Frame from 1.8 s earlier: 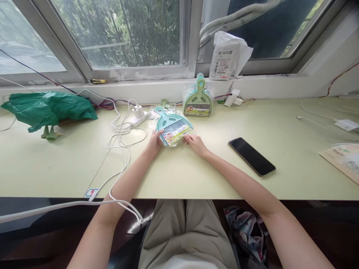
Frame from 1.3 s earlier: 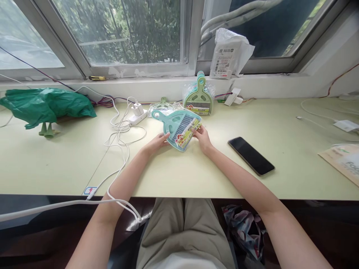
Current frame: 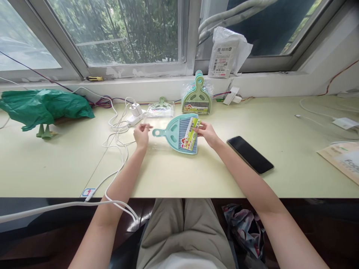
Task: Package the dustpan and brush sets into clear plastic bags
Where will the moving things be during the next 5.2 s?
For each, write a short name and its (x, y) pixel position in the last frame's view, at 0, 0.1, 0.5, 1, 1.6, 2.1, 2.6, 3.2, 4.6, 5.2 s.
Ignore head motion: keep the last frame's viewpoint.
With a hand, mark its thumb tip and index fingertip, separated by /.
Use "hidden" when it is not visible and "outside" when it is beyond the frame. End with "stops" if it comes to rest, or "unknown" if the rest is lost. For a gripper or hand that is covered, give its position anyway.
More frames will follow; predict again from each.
light blue dustpan: (181, 133) (184, 128) (187, 123) (176, 131) (180, 144) (181, 149) (181, 150) (175, 146) stops
light blue hand brush: (179, 133) (183, 127) (186, 122) (175, 131) (179, 141) (181, 147) (192, 145) (203, 143) (206, 141) (202, 143)
colorful paper label card: (190, 134) (193, 131) (196, 127) (209, 120) (230, 125) stops
clear plastic bag: (160, 135) (147, 129) (129, 121) (128, 141) stops
left hand: (149, 124)/(149, 126) (134, 124)/(133, 124) (137, 121)/(124, 114) (168, 132)/(168, 129) (174, 133)/(176, 136) (176, 136)/(179, 142) (175, 135)/(179, 138) (164, 136)/(167, 135) (155, 128)/(159, 130) (164, 134)/(162, 138)
right hand: (192, 128)/(192, 124) (196, 125)/(197, 121) (199, 123)/(201, 121) (215, 118)/(205, 121) (188, 131)/(186, 132) (185, 136)/(186, 141) unknown

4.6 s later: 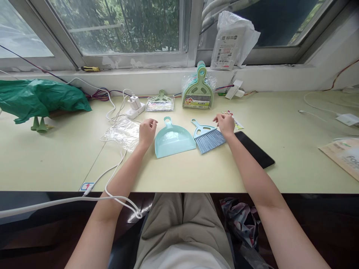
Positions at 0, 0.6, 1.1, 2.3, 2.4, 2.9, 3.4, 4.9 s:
light blue dustpan: (173, 141) (174, 141) (179, 137) (192, 143) (193, 143) (193, 144) (194, 144) (188, 138)
light blue hand brush: (206, 136) (203, 138) (197, 134) (191, 145) (191, 145) (192, 145) (193, 145) (187, 136)
left hand: (154, 122)/(158, 124) (163, 129)/(162, 132) (164, 132)/(163, 135) (172, 138)/(177, 134) (173, 137)/(177, 136) (172, 138)/(177, 137) (171, 139)/(178, 139) (181, 136)/(181, 129)

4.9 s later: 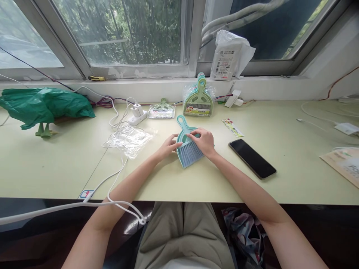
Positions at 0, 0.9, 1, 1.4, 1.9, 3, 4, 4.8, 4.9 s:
light blue dustpan: (189, 145) (167, 126) (167, 126) (169, 128) (172, 128) (179, 129) stops
light blue hand brush: (188, 143) (167, 124) (167, 125) (169, 126) (172, 127) (178, 126) stops
colorful paper label card: (233, 128) (199, 131) (198, 131) (193, 140) (203, 123) (184, 136) stops
left hand: (182, 143)/(182, 136) (166, 132)/(162, 128) (166, 131)/(162, 127) (167, 132)/(163, 128) (169, 133)/(166, 128) (175, 140)/(172, 129) stops
right hand: (189, 132)/(190, 136) (202, 134)/(198, 130) (198, 136)/(195, 133) (189, 144)/(191, 133) (201, 125)/(200, 123) (189, 132)/(196, 125) (187, 133)/(187, 133) stops

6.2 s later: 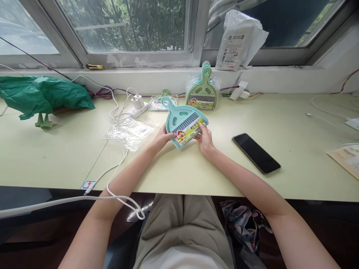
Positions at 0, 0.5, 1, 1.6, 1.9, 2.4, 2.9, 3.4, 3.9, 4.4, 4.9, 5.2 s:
right hand: (199, 123)/(197, 125) (199, 122)/(197, 125) (199, 122)/(196, 125) (189, 128)/(190, 127) (189, 128)/(190, 127) (189, 128)/(190, 128) (189, 129)/(190, 128) (195, 125)/(192, 125) (198, 124)/(193, 125) (198, 123)/(193, 125) (188, 129)/(189, 127) (187, 130)/(189, 128)

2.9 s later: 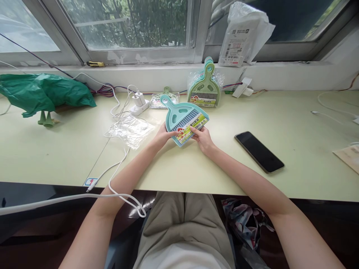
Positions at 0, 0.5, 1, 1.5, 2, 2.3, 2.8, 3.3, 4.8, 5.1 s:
clear plastic bag: (131, 130) (131, 130) (131, 130) (131, 130) (131, 130) (131, 130) (131, 130) (131, 130) (148, 107) (159, 107)
left hand: (181, 133)/(177, 121) (181, 133)/(178, 121) (181, 133)/(178, 121) (181, 133)/(179, 121) (180, 132)/(177, 121) (180, 133)/(177, 121) (180, 132)/(177, 121) (171, 119)/(175, 122) (149, 122)/(152, 112) (160, 127)/(170, 118)
right hand: (190, 127)/(192, 126) (197, 123)/(194, 123) (199, 122)/(195, 123) (200, 121)/(195, 123) (189, 127)/(191, 125) (188, 128)/(191, 126) (189, 128)/(191, 126) (189, 128)/(191, 126) (186, 131)/(188, 128) (186, 131)/(190, 128)

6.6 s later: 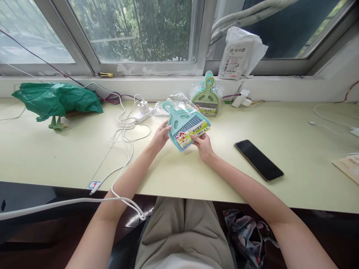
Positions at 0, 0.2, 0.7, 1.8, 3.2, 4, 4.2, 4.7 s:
light blue dustpan: (187, 127) (189, 125) (189, 126) (190, 122) stops
light blue hand brush: (186, 124) (188, 122) (187, 123) (189, 119) stops
clear plastic bag: (177, 110) (181, 110) (183, 114) (190, 115) (192, 122) stops
left hand: (171, 125)/(174, 119) (176, 129)/(178, 124) (181, 133)/(182, 127) (184, 138)/(184, 130) stops
right hand: (191, 134)/(194, 132) (193, 132)/(197, 130) (192, 133)/(194, 130) (193, 132)/(196, 128) (199, 129)/(201, 124) stops

